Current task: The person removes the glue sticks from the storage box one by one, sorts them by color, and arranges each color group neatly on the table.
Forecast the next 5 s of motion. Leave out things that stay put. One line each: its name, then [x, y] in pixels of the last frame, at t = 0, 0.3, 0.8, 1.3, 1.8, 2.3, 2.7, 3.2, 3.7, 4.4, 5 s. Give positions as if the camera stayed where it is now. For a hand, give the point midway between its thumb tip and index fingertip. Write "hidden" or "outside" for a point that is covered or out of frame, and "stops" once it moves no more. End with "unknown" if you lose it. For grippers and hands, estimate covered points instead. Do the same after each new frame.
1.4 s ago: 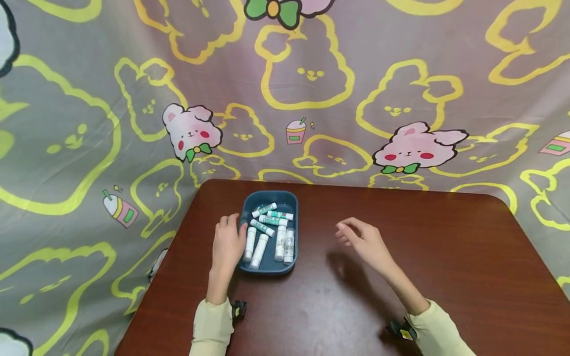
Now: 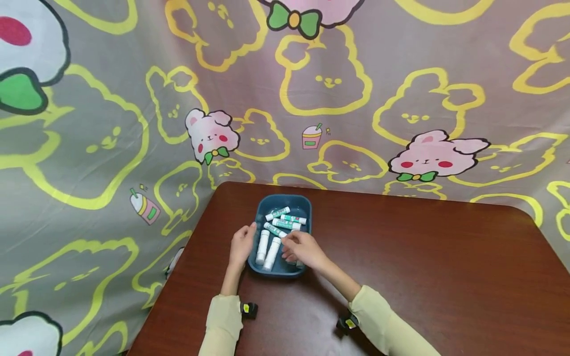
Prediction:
right hand: [281, 243] [281, 242] [275, 238] [270, 237] [271, 238] [269, 240] [267, 246] [267, 249] stops

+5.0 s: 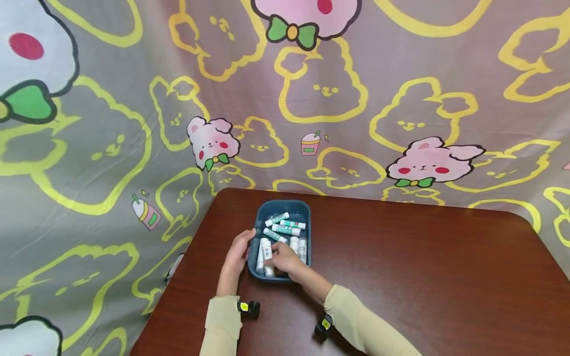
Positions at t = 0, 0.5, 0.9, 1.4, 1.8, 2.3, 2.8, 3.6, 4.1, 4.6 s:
white glue stick: [268, 258] [285, 246] [303, 240] [318, 239] [329, 236] [341, 235] [353, 235] [367, 233] [369, 237] [370, 238]
right hand: [265, 257] [284, 241] [303, 235] [319, 233] [329, 231] [341, 231] [353, 232] [367, 231] [369, 234] [371, 234]

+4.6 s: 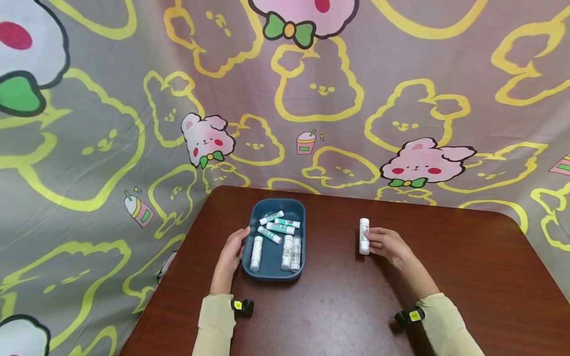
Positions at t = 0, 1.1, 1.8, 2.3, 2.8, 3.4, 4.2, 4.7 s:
right hand: [365, 233] [370, 237] [369, 239] [373, 234] [369, 230] [352, 228] [326, 226] [314, 227]

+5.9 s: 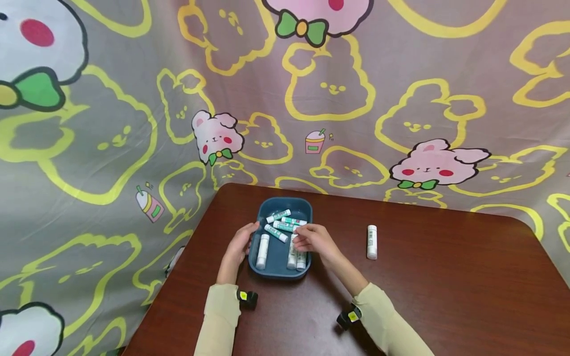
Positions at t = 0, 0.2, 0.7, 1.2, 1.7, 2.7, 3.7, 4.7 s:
white glue stick: [263, 251] [263, 251] [263, 251] [263, 251] [263, 251] [264, 252] [265, 254] [284, 246]
right hand: [295, 232] [291, 234] [282, 235] [272, 241] [271, 243] [266, 246] [264, 254] [281, 241]

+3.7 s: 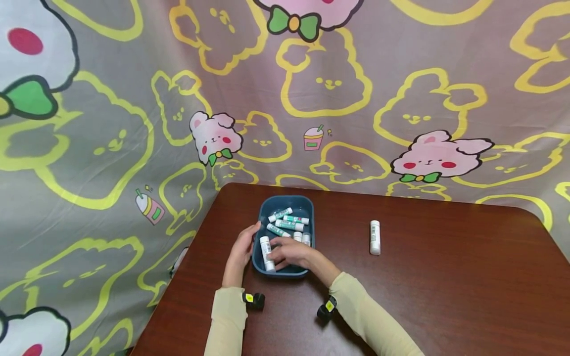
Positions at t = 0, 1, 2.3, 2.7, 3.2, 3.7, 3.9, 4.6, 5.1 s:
white glue stick: [267, 253] [285, 244] [336, 230] [349, 232] [360, 233] [372, 232] [376, 232] [387, 235] [393, 236]
right hand: [266, 253] [282, 240] [335, 223] [347, 226] [360, 227] [372, 225] [376, 226] [386, 229] [393, 230]

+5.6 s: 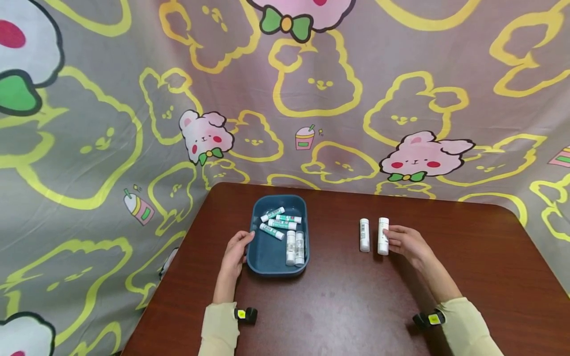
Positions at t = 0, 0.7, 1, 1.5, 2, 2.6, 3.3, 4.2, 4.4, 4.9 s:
right hand: [384, 231] [387, 233] [386, 234] [385, 234] [385, 234] [384, 235] [377, 219] [338, 218] [332, 220] [319, 224]

